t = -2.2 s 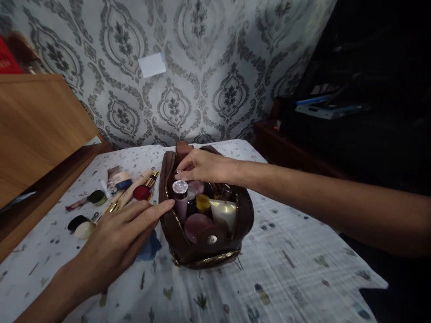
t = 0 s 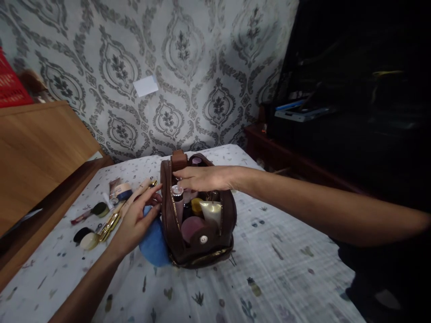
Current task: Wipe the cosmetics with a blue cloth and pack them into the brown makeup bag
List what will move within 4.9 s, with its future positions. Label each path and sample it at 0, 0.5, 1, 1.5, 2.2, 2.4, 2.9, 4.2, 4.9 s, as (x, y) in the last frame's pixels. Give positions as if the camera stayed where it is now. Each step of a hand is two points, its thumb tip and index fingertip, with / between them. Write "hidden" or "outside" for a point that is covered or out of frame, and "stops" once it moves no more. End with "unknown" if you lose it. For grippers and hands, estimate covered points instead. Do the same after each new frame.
blue cloth: (154, 242) (156, 245) (160, 222) (145, 244) (151, 245) (150, 242) (124, 265) (158, 231) (149, 247)
left hand: (160, 202)/(162, 185) (163, 203)/(165, 185) (178, 199)/(175, 191) (181, 198)/(174, 199) (180, 199)/(176, 196) (177, 201)/(173, 188) (146, 215)/(146, 209) (162, 201)/(175, 190) (156, 202)/(168, 195)

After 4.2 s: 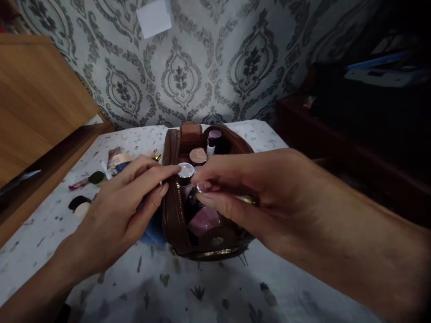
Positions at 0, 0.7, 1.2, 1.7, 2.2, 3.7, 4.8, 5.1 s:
blue cloth: (154, 230) (139, 249) (130, 250) (144, 252) hidden (114, 231) (121, 243) (104, 232)
beige tube with silver cap: hidden (108, 187) (108, 187) (108, 187) (108, 187) (143, 213) (136, 236) (128, 236)
gold lipstick tube: (105, 198) (105, 198) (105, 198) (105, 198) (105, 198) (141, 228) (152, 185) (152, 185)
slim silver-capped cosmetic: hidden (183, 187) (174, 191) hidden hidden hidden hidden hidden
left hand: (163, 185)/(183, 170) (153, 187)/(172, 177) (139, 197)/(153, 186) (140, 263)/(146, 242) (98, 216)/(114, 201) (114, 234)/(124, 223) (123, 220)/(126, 210) (108, 207)/(116, 217)

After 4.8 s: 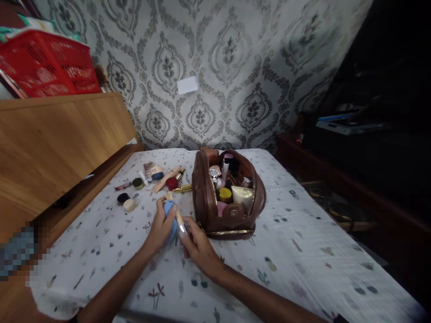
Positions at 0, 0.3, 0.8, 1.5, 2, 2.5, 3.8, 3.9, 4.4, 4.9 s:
blue cloth: (170, 220) (160, 211) (159, 216) (153, 219) (158, 221) (163, 230) (161, 216) (157, 215) (163, 220) (163, 220)
beige tube with silver cap: (178, 218) (173, 217) (175, 215) (170, 220) (173, 218) (173, 215) (170, 227) (168, 226) (171, 221) (173, 221)
left hand: (174, 204)/(171, 201) (167, 194)/(165, 204) (162, 196)/(170, 196) (158, 203)/(167, 200) (164, 203)/(170, 205) (178, 222)/(182, 225) (166, 200)/(170, 200) (162, 202)/(170, 201) (168, 203)/(174, 207) (168, 205)/(172, 209)
right hand: (178, 231)/(176, 226) (177, 231)/(174, 228) (178, 227)/(180, 231) (174, 233)/(172, 238) (174, 231)/(179, 233) (176, 228)/(177, 237) (166, 245)/(176, 249) (168, 243)/(172, 249) (173, 236)/(176, 243) (173, 240)/(184, 242)

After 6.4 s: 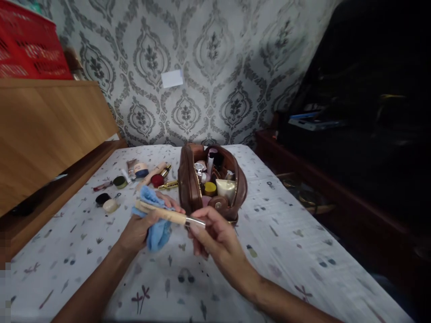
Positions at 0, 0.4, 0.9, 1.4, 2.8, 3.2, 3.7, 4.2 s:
blue cloth: (156, 224) (210, 221) (214, 232) (216, 230) (215, 234) stops
beige tube with silver cap: (170, 216) (279, 177) (241, 186) (214, 193) (204, 184) hidden hidden hidden
left hand: (161, 211)/(169, 207) (205, 225)/(219, 197) (202, 230)/(217, 213) (210, 226)/(220, 212) (201, 228)/(218, 217) (206, 225)/(218, 215) (204, 225)/(214, 227) (199, 229)/(214, 224)
right hand: (191, 224)/(191, 223) (308, 174)/(302, 171) unknown

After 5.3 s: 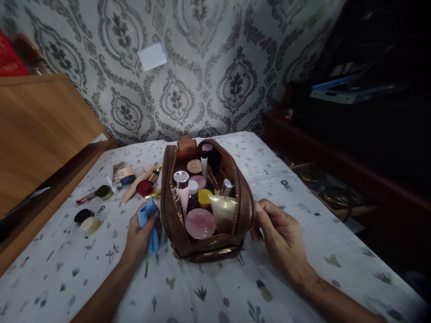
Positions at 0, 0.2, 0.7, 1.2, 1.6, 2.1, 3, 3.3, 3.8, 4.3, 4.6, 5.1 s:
blue cloth: (150, 224) (153, 224) (157, 223) (158, 199) (157, 202) (136, 213) (113, 241) (113, 244) (105, 247) (109, 242) (110, 242) (121, 257)
gold lipstick tube: (154, 195) (154, 195) (154, 195) hidden hidden hidden (137, 237) (138, 240) (137, 240) (144, 236) (145, 240) (156, 249)
left hand: (160, 212)/(156, 213) (162, 213)/(158, 218) (163, 220)/(161, 221) (150, 209)/(158, 185) (155, 207)/(158, 198) (139, 204)/(144, 202) (129, 221)/(121, 233) (132, 224)/(125, 233) (127, 215)/(127, 232) (125, 223)/(128, 225) (126, 226)/(124, 232) (133, 222)/(142, 237)
right hand: (253, 203)/(256, 229) (244, 204)/(249, 227) (232, 209)/(237, 219) (249, 199)/(251, 222) (255, 206)/(251, 229) (157, 319)/(142, 302) (130, 256)/(135, 259) (135, 258)/(136, 262) (132, 264)/(135, 262) (126, 256)/(136, 257) (125, 263)/(139, 259) (129, 261)/(132, 233)

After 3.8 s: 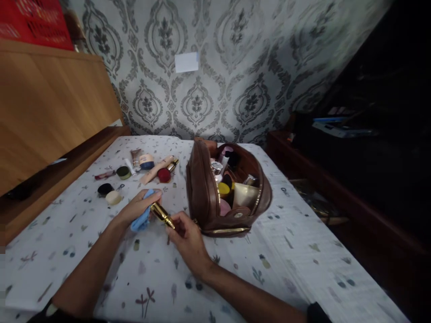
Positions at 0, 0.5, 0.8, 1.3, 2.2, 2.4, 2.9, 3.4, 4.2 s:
blue cloth: (143, 213) (149, 209) (149, 209) (157, 223) (153, 219) (149, 215) (149, 214) (155, 215) (155, 223)
gold lipstick tube: (163, 214) (170, 212) (170, 216) (182, 223) (174, 215) (172, 215) (172, 215) (172, 214) (169, 212)
left hand: (164, 190)/(159, 205) (166, 195)/(163, 199) (166, 198)/(159, 204) (173, 195)/(173, 211) (168, 199)/(179, 199) (168, 199)/(172, 198) (166, 200)/(172, 198) (168, 197)/(177, 194) (171, 203)/(178, 203)
right hand: (168, 229)/(170, 227) (167, 220)/(169, 225) (164, 226)/(171, 227) (168, 225)/(169, 204) (164, 220)/(170, 231) (161, 225)/(171, 229) (166, 220)/(170, 223) (165, 220)/(166, 226) (166, 223)/(167, 222)

